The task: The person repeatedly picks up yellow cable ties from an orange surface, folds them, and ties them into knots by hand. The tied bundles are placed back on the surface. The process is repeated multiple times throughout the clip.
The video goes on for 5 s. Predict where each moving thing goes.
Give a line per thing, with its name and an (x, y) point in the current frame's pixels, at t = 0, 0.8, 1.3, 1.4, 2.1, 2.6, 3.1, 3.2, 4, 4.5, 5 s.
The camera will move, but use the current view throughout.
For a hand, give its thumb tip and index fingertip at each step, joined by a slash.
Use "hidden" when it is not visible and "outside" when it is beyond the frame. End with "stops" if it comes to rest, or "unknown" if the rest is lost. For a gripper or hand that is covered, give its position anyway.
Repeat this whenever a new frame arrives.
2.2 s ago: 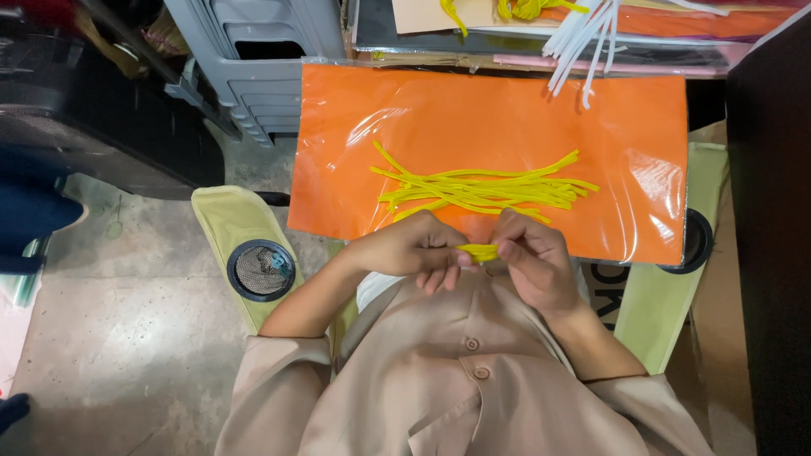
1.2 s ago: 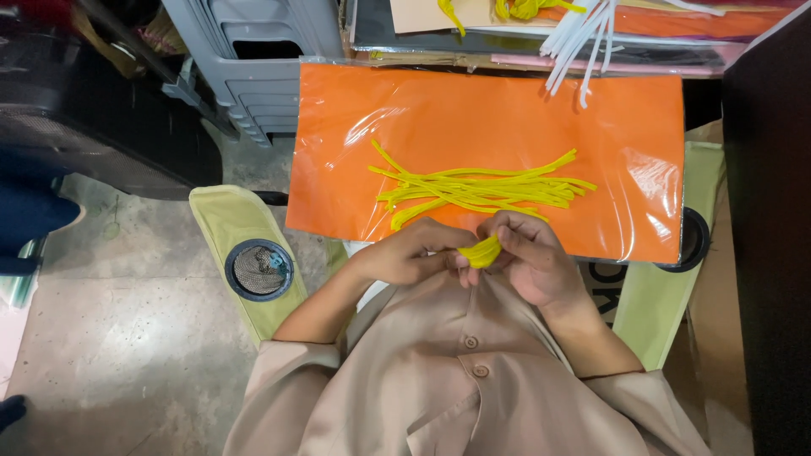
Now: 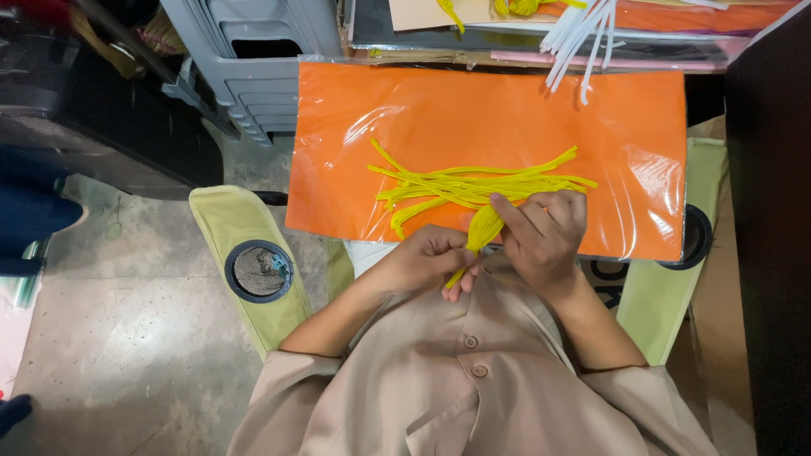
yellow pipe cleaner bundle: (483, 229) (486, 233) (476, 248) (474, 248) (479, 230) (485, 236) (494, 247) (496, 250) (481, 230) (478, 239) (480, 236)
left hand: (474, 258)/(481, 275) (484, 259)/(495, 275) (481, 260)/(477, 288) (476, 262)/(468, 291) (479, 250)/(487, 267) (489, 258)/(496, 268) (497, 272)/(500, 292) (500, 275)/(500, 295) (482, 246)/(485, 270) (482, 252)/(457, 210) (484, 250)/(474, 248)
right hand: (518, 203)/(492, 196) (483, 221)/(484, 191) (466, 275)/(452, 219) (460, 271)/(448, 219) (471, 221)/(469, 195) (492, 260)/(469, 211) (486, 238)/(471, 222) (492, 240)/(469, 227) (474, 225)/(473, 205) (489, 243)/(474, 224) (476, 241)/(472, 213)

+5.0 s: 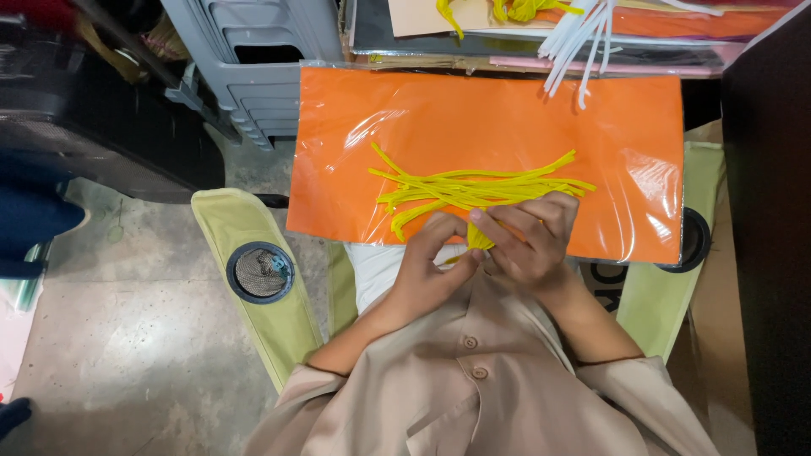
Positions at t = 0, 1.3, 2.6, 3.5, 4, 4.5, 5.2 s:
yellow pipe cleaner bundle: (479, 237) (466, 219) (472, 228) (475, 229) (442, 239) (449, 227) (466, 174)
left hand: (483, 250)/(473, 249) (460, 232)/(462, 231) (468, 242)/(469, 242) (460, 234)/(466, 234) (427, 220)/(477, 196) (473, 248)/(487, 210) (405, 198)/(443, 179)
right hand: (475, 241)/(471, 214) (470, 229)/(470, 231) (482, 237)/(487, 248) (469, 244)/(472, 245) (448, 248)/(440, 247) (459, 245)/(452, 237) (480, 188)/(484, 191)

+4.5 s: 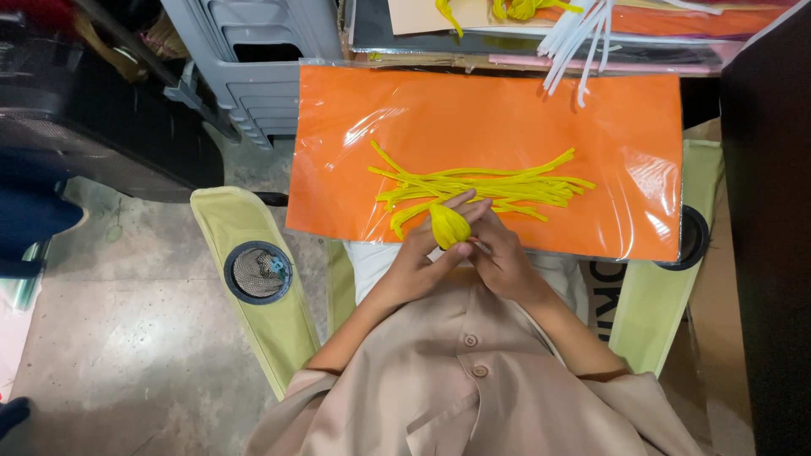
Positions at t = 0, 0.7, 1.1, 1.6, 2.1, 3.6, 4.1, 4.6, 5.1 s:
yellow pipe cleaner bundle: (449, 227) (465, 174) hidden hidden hidden hidden hidden hidden hidden
yellow pipe cleaner bundle: hidden hidden hidden hidden (439, 186) (441, 205) (463, 218) (459, 228) (456, 230)
left hand: (472, 247)/(486, 209) (404, 198)/(442, 178) (402, 203)/(427, 202) (350, 188)/(375, 185) (359, 188)/(382, 187) (389, 195)/(405, 187) (421, 213)/(429, 200) (414, 208)/(425, 200) (416, 209)/(426, 198)
right hand: (458, 244)/(452, 237) (479, 188)/(484, 190) (513, 6)/(528, 22) (455, 182)/(450, 169) (437, 181)/(436, 179) (455, 208)/(454, 205) (445, 215)/(442, 215) (441, 220)/(436, 223) (440, 224)/(436, 228)

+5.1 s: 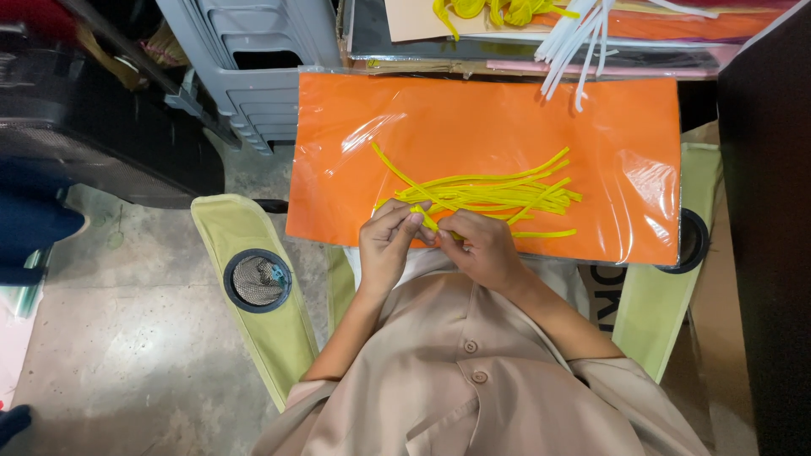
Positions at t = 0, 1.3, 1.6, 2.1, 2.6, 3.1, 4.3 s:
yellow pipe cleaner bundle: (456, 236) (371, 227) (370, 225) (420, 260) (443, 261) (437, 276) (415, 232)
left hand: (416, 214)/(426, 204) (258, 206)/(269, 198) (259, 207)/(270, 202) (394, 202)/(414, 202) (445, 216)/(463, 238) (462, 219)/(466, 251) (356, 174)/(371, 191)
right hand: (440, 230)/(436, 233) (461, 233)/(458, 241) (466, 228)/(466, 235) (461, 216)/(463, 216) (455, 216)/(461, 218) (464, 220)/(466, 217) (432, 255)/(431, 247)

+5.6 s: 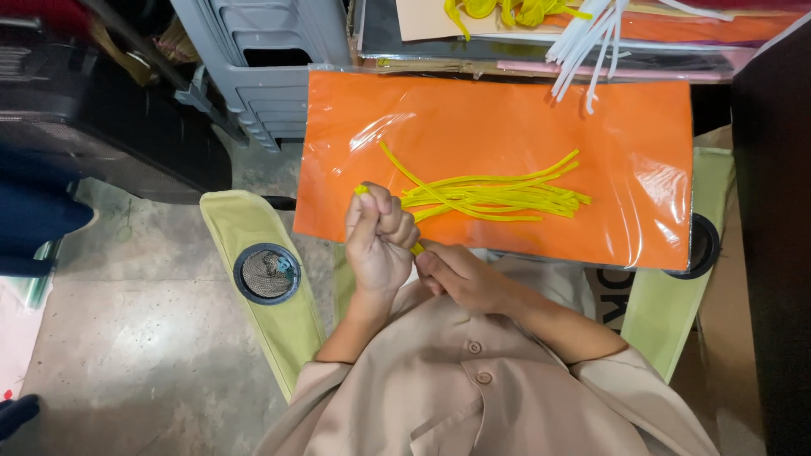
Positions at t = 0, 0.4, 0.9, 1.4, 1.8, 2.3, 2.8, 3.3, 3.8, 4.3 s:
yellow pipe cleaner bundle: (413, 244) (418, 245) (408, 233) (443, 234) (465, 238) (477, 238) (488, 239) (500, 239) (503, 251) (475, 219)
left hand: (359, 195)/(381, 211) (359, 194)/(376, 209) (344, 192)/(366, 201) (430, 198)/(455, 202) (470, 218)/(487, 240) (492, 235)/(490, 263) (495, 236)/(487, 266) (498, 240)/(496, 275) (510, 268)/(492, 287) (487, 237)/(483, 266)
right hand: (422, 251)/(427, 278) (432, 251)/(447, 283) (437, 240)/(446, 273) (466, 220)/(465, 220) (477, 220)/(481, 218) (493, 230)/(484, 234) (496, 231)/(490, 239) (501, 228)/(500, 233) (508, 236)/(507, 237) (480, 236)/(488, 223)

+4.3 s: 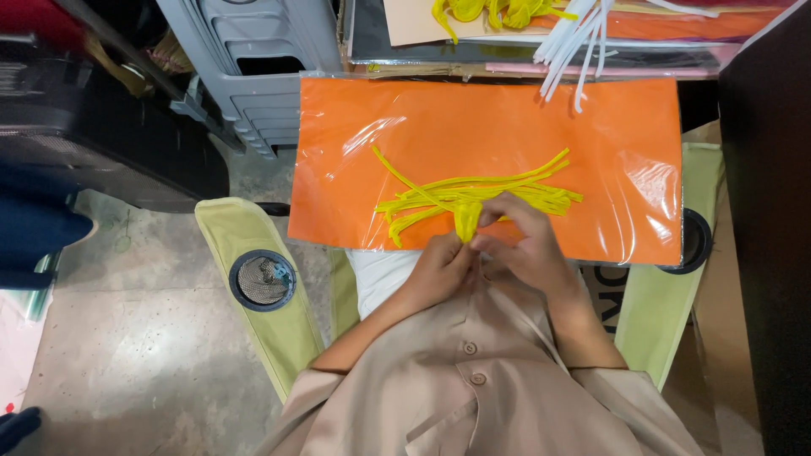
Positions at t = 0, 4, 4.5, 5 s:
right hand: (471, 238)/(479, 224) (482, 223)/(473, 220) stops

